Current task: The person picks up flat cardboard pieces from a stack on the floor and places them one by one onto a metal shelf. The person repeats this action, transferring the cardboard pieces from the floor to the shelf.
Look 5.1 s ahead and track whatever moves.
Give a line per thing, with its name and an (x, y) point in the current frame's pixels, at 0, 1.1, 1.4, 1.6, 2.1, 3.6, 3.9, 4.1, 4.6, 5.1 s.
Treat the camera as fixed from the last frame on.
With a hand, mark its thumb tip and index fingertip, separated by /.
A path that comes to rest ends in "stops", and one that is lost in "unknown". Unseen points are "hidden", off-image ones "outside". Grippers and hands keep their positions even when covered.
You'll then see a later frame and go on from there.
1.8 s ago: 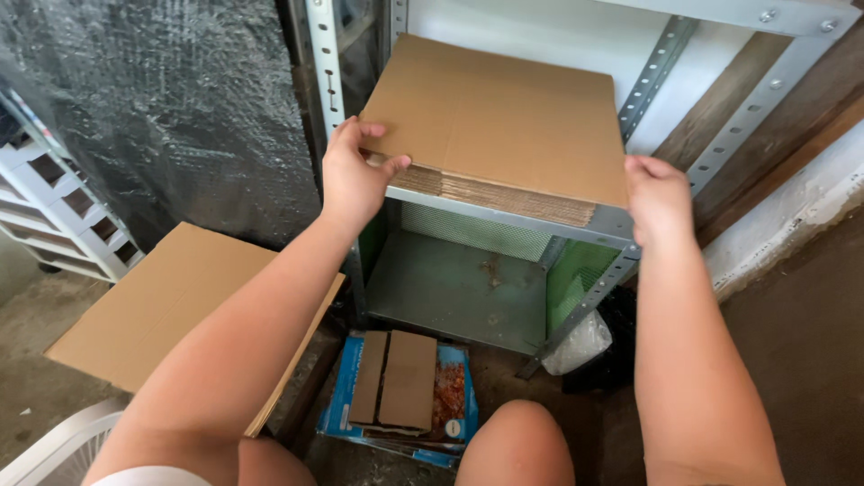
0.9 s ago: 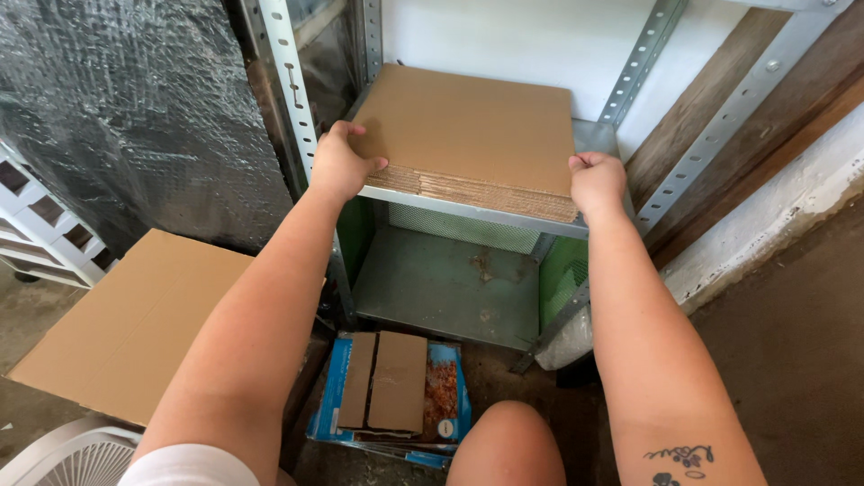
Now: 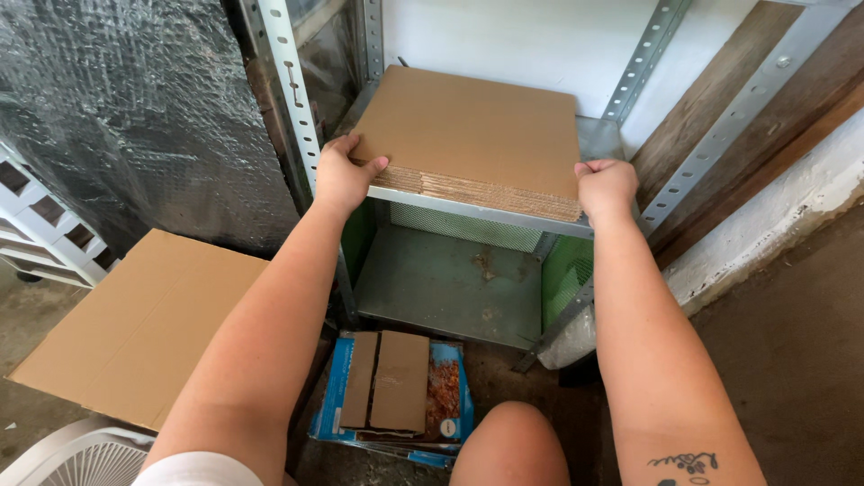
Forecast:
flat brown cardboard piece: (159, 325) (159, 325) (159, 325) (159, 325) (159, 325) (151, 351) (159, 350) (159, 358) (211, 346) (375, 330)
left hand: (387, 161)/(357, 140) (277, 248)/(260, 231) (186, 340)/(174, 329) (200, 360)/(186, 347) (200, 362)/(187, 349) (203, 366)/(188, 352) (99, 372)/(47, 381) (74, 379)/(22, 398) (80, 375)/(83, 368) (210, 360)/(214, 342)
right hand: (576, 169)/(576, 170) (534, 181)/(537, 180) (424, 267)/(425, 263) (356, 325)/(356, 318) (256, 395)/(272, 392) (238, 412)/(258, 395) (240, 410)/(259, 390) (241, 416)/(262, 392) (317, 437)/(321, 407) (531, 438)/(524, 393)

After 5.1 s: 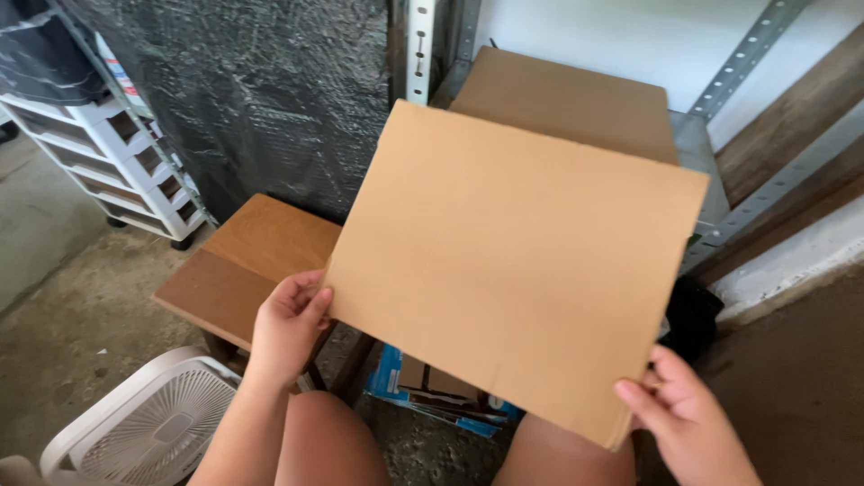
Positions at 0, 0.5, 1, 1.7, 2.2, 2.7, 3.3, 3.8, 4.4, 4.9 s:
flat brown cardboard piece: (513, 263) (598, 202) (599, 112) (579, 90) (569, 104) (569, 104) (569, 102) (572, 103) (578, 119) (578, 119)
left hand: (328, 290)/(328, 276) (448, 263)/(425, 210) (477, 165)/(456, 126) (481, 123)/(465, 94) (476, 132)/(457, 105) (478, 133)/(453, 113) (477, 131)/(451, 109) (476, 130)/(451, 108) (449, 200)/(424, 141) (293, 381)/(278, 348)
right hand: (622, 387)/(613, 349) (743, 304)/(742, 277) (729, 178)/(732, 171) (679, 138)/(681, 141) (666, 146)/(666, 150) (663, 149)/(666, 153) (665, 149)/(669, 152) (664, 150)/(666, 151) (684, 130)/(692, 124) (509, 170)/(507, 169)

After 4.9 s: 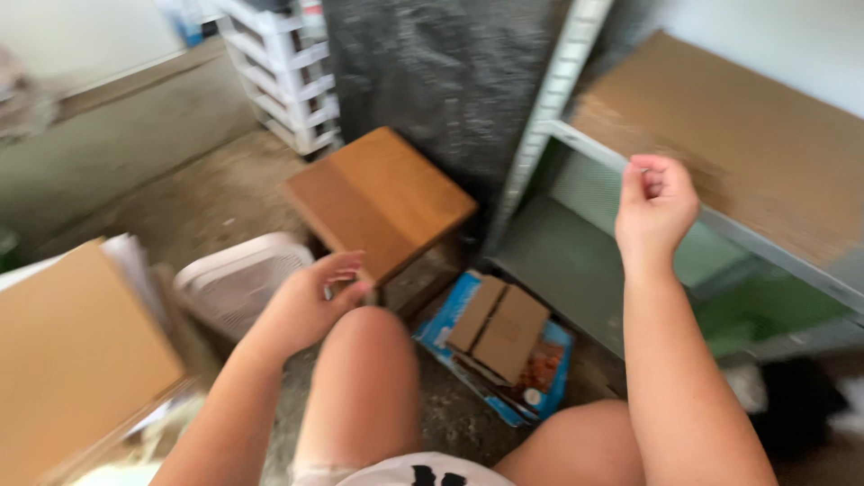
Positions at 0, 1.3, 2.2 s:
flat brown cardboard sheets: (67, 362) (6, 368) (193, 205)
left hand: (366, 287)/(363, 257) outside (184, 294)/(167, 285)
right hand: (636, 164)/(634, 163) (116, 344)/(165, 343) (308, 210)/(329, 211)

